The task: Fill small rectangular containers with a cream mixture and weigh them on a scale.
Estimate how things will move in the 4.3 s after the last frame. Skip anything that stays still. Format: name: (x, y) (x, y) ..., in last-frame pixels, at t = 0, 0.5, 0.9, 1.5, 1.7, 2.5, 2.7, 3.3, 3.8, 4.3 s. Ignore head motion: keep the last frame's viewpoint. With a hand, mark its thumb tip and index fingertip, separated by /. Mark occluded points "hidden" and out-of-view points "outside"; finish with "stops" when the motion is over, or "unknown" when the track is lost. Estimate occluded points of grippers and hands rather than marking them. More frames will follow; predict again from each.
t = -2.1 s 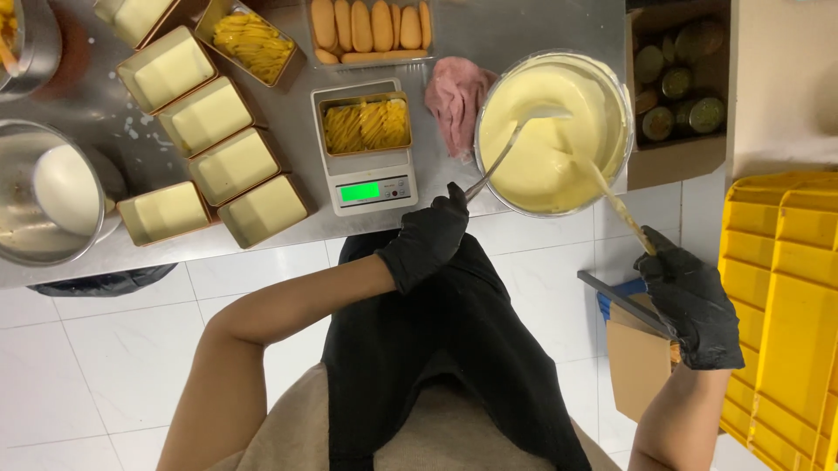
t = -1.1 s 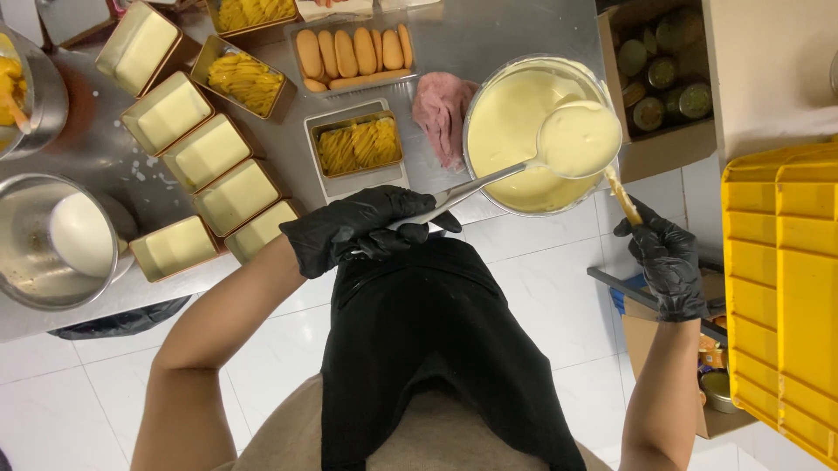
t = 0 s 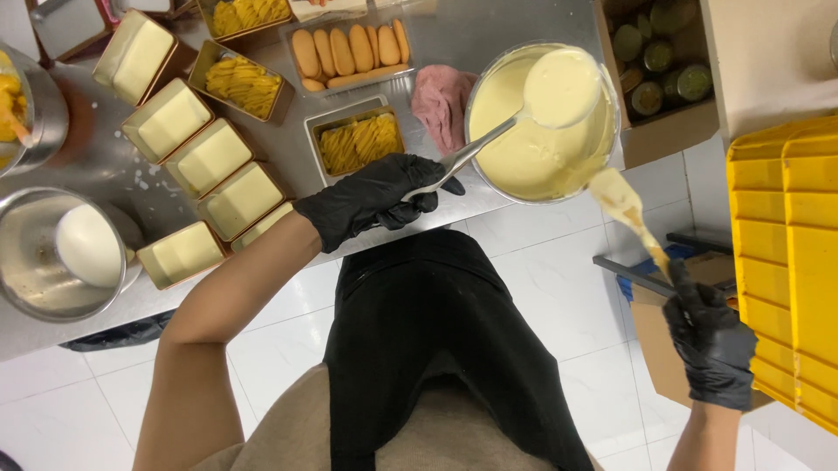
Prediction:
metal ladle: (504, 128) (479, 130) (356, 141) (328, 159) (319, 160) (331, 171) (330, 172) (329, 174) (326, 167) (329, 152)
spatula with yellow handle: (636, 225) (647, 167) (550, 142) (410, 116) (401, 120) (412, 124) (416, 126) (400, 139) (430, 133) (428, 143)
left hand: (443, 166)/(458, 192) (398, 180)/(420, 209) (270, 243)/(289, 265) (301, 258)/(304, 244) (292, 264)/(291, 249) (307, 279)/(297, 252) (306, 277)/(297, 252) (306, 280)/(295, 251) (304, 286)/(299, 256) (315, 266)/(310, 235)
right hand: (666, 302)/(667, 269) (665, 250)/(661, 231) (600, 212)/(585, 177) (489, 160)/(467, 129) (485, 162)/(470, 138) (497, 166)/(456, 130) (507, 169)/(481, 137) (488, 173)/(467, 144) (491, 173)/(475, 141) (490, 185)/(472, 155)

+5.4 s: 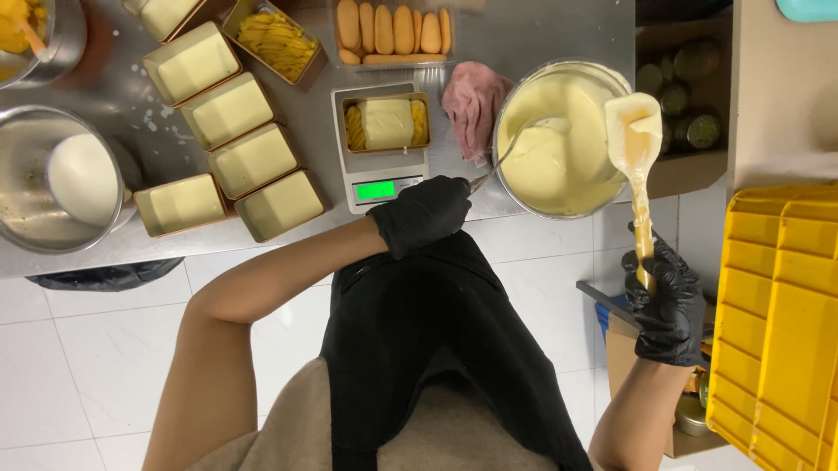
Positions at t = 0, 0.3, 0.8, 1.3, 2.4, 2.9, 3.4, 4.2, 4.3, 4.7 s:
metal ladle: (508, 152) (532, 173) (612, 165) (608, 136) (265, 162) (246, 158) (225, 157) (252, 155) (260, 150) (246, 140)
spatula with yellow handle: (639, 187) (652, 193) (638, 203) (589, 207) (508, 124) (446, 120) (463, 116) (495, 119) (510, 116) (488, 137)
left hand: (460, 205)/(455, 189) (469, 204)/(458, 220) (473, 192)/(483, 216) (492, 173)/(497, 195) (297, 230)/(320, 227) (297, 259)/(301, 237) (298, 241)/(313, 231) (305, 236)/(323, 232) (301, 235)/(318, 234) (301, 226)/(322, 226)
right hand: (649, 261)/(641, 228) (659, 266)/(650, 238) (645, 257)/(654, 227) (617, 275)/(620, 253) (568, 186)/(553, 157) (503, 164)/(488, 134) (523, 168)/(508, 136) (551, 174)/(536, 144) (559, 176)/(548, 148) (521, 177)/(512, 160)

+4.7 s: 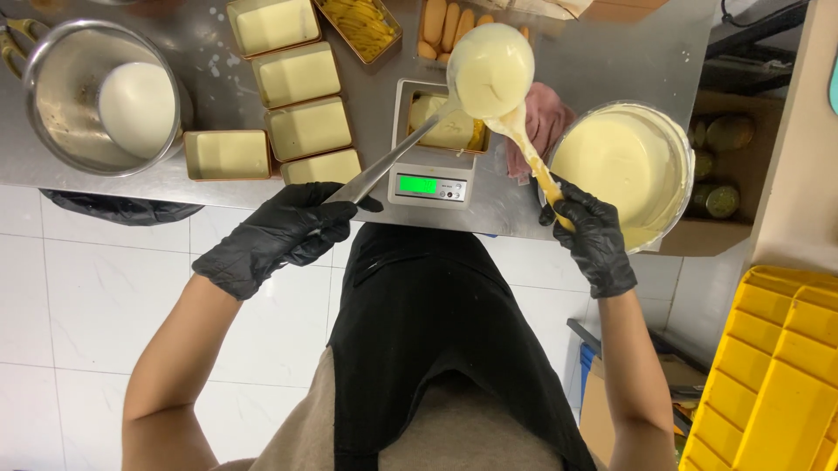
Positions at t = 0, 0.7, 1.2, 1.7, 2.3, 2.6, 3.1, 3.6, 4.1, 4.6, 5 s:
metal ladle: (432, 123) (591, 203) (586, 192) stops
spatula with yellow handle: (532, 157) (636, 251) (614, 225) (612, 233) stops
gold rectangular tin with mango and cream: (446, 123) (446, 123) (445, 128) (442, 120) (471, 115) (483, 107) (481, 98) (485, 90) (489, 84) (491, 82) (483, 89)
pink cloth: (543, 124) (543, 124) (543, 124) (531, 120) (513, 122) (513, 126) (508, 137) (508, 133) (498, 153) (503, 140) (506, 132)
left hand: (349, 207)/(364, 211) (552, 246)/(543, 254) (415, 171)/(424, 74) (424, 157)/(412, 86) (464, 166)/(434, 102) (478, 160)/(447, 96) (489, 149)/(440, 89) (486, 142)/(441, 82) (493, 139)/(445, 73) (492, 143)/(444, 73) (481, 149)/(436, 78)
right hand: (561, 204)/(554, 186) (650, 280)/(642, 262) (581, 254)/(589, 235) (496, 163)/(499, 163) (522, 120)/(521, 122) (522, 119)/(523, 121) (519, 125)/(519, 116) (531, 119)/(531, 106) (512, 138)/(510, 125) (520, 142)/(523, 125) (506, 152)/(503, 135)

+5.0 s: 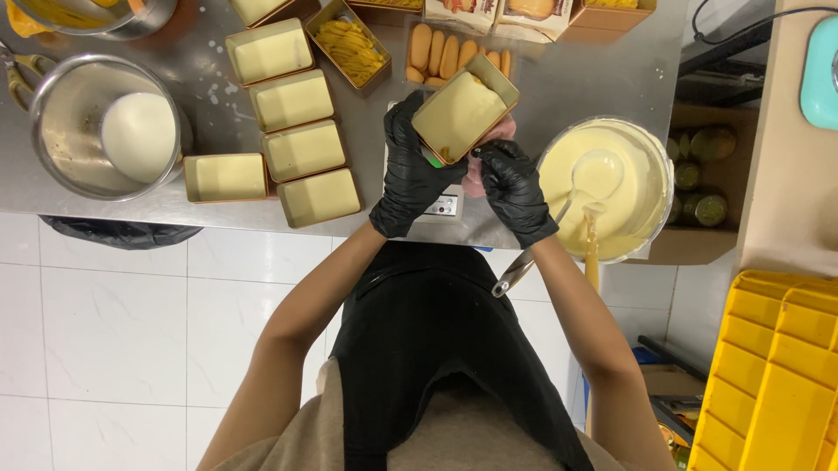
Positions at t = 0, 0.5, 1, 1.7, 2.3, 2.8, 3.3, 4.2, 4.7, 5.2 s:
gold rectangular tin with mango and cream: (463, 110) (426, 151) (411, 173) (462, 179) (489, 177) (497, 187) (515, 206) (470, 222) (438, 232) (420, 234)
pink cloth: (487, 150) (488, 151) (503, 132) (504, 142) stops
left hand: (465, 165)/(418, 101) (396, 188)/(419, 124) (385, 213)/(397, 126) (445, 228)/(408, 152) (477, 217)/(433, 158) (479, 239)/(452, 172) (492, 268)/(469, 185) (441, 264)/(445, 173) (409, 272)/(413, 177) (390, 281)/(370, 211)
right hand: (489, 167)/(485, 151) (506, 156)/(506, 134) (478, 170)/(481, 160) (528, 132)/(493, 128) (559, 127)/(522, 111) (561, 163)/(537, 161) (591, 185)/(557, 181) (485, 231)/(483, 198) (442, 261)/(436, 225) (474, 216)/(458, 203)

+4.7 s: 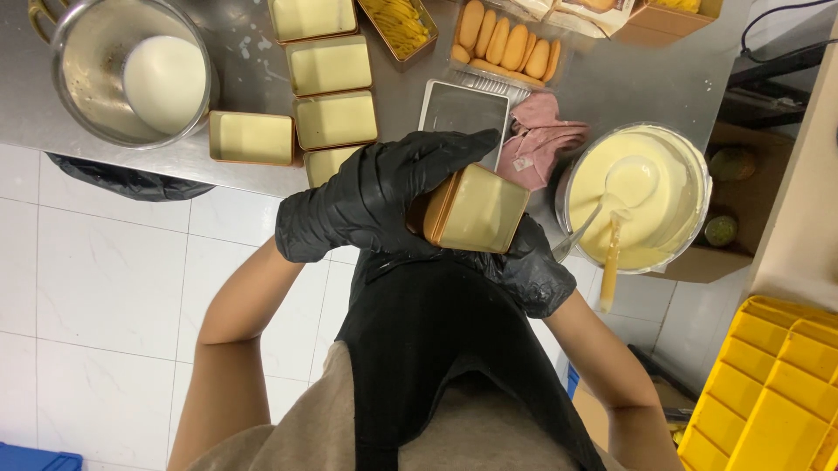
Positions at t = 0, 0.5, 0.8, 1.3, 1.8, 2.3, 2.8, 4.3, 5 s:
gold rectangular tin with mango and cream: (478, 209) (444, 210) (383, 232) (348, 212) (341, 189) (338, 187) (342, 189) (341, 176) (341, 123)
gold rectangular tin with mango slices: (398, 24) (398, 24) (398, 24) (398, 24) (398, 24) (398, 24) (398, 24) (461, 80) (467, 119)
gold rectangular tin of cream: (333, 166) (333, 166) (333, 166) (333, 166) (333, 166) (333, 166) (333, 166) (327, 123) (331, 67)
gold rectangular tin of cream: (335, 119) (335, 119) (335, 119) (335, 119) (335, 119) (335, 119) (335, 119) (317, 73) (319, 15)
gold rectangular tin of cream: (329, 65) (329, 65) (329, 65) (329, 65) (329, 65) (329, 65) (329, 65) (306, 18) outside
gold rectangular tin of cream: (313, 17) (313, 17) (313, 17) (313, 17) (313, 17) (313, 17) (313, 17) outside outside
left hand: (448, 245)/(480, 142) (418, 253)/(415, 175) (385, 268)/(362, 210) (367, 244)/(333, 198) (355, 223)/(331, 176) (351, 220)/(330, 172) (353, 219)/(332, 170) (372, 206)/(360, 150) (377, 160)/(365, 93)
right hand: (468, 242)/(468, 204) (503, 202)/(488, 186) (460, 204)/(440, 193) (395, 207)/(391, 189) (396, 216)/(390, 176) (397, 213)/(390, 178) (392, 213)/(387, 182) (493, 120)/(497, 109) (497, 162)/(499, 156)

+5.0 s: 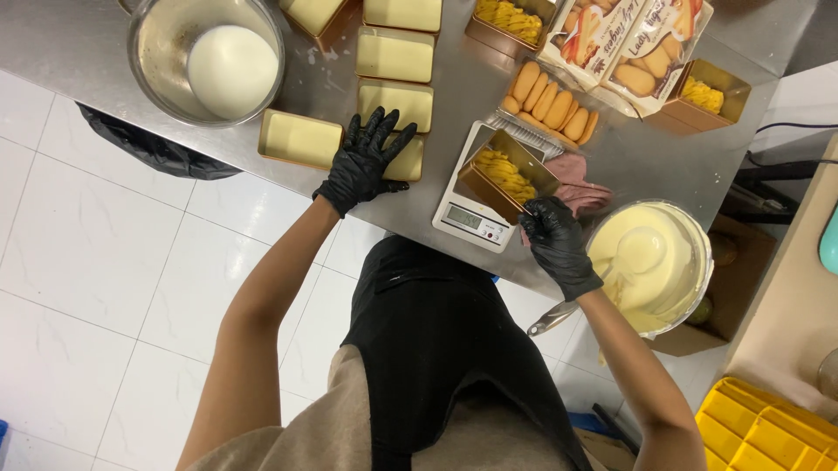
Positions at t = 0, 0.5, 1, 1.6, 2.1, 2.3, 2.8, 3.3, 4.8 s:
metal ladle: (566, 309) (566, 309) (566, 309) (566, 309) (566, 309) (566, 309) (682, 282) outside outside
spatula with yellow handle: (607, 309) (607, 309) (607, 309) (607, 309) (622, 329) (628, 326) (651, 335) (681, 352) (660, 386)
gold rectangular tin of cream: (395, 103) (399, 104) (417, 113) stops
gold rectangular tin of cream: (395, 55) (399, 54) (423, 61) stops
gold rectangular tin of cream: (403, 12) (407, 16) hidden hidden hidden (447, 19) stops
gold rectangular tin of cream: (312, 12) (336, 3) stops
left hand: (407, 190)/(411, 128) (401, 191)/(416, 131) (459, 258)/(448, 256) (477, 242)/(483, 265) (473, 240)/(479, 262) (512, 268)/(509, 299) (525, 279)/(520, 269) (572, 282)/(552, 303) (614, 273)/(587, 293)
right hand: (523, 218)/(526, 214) (525, 213)/(524, 215) (580, 257)/(583, 239) (627, 354)/(634, 338) (584, 351)/(614, 332) (603, 355)/(624, 332) (637, 376)/(639, 355) (645, 403)/(657, 380) (624, 441)/(637, 432)

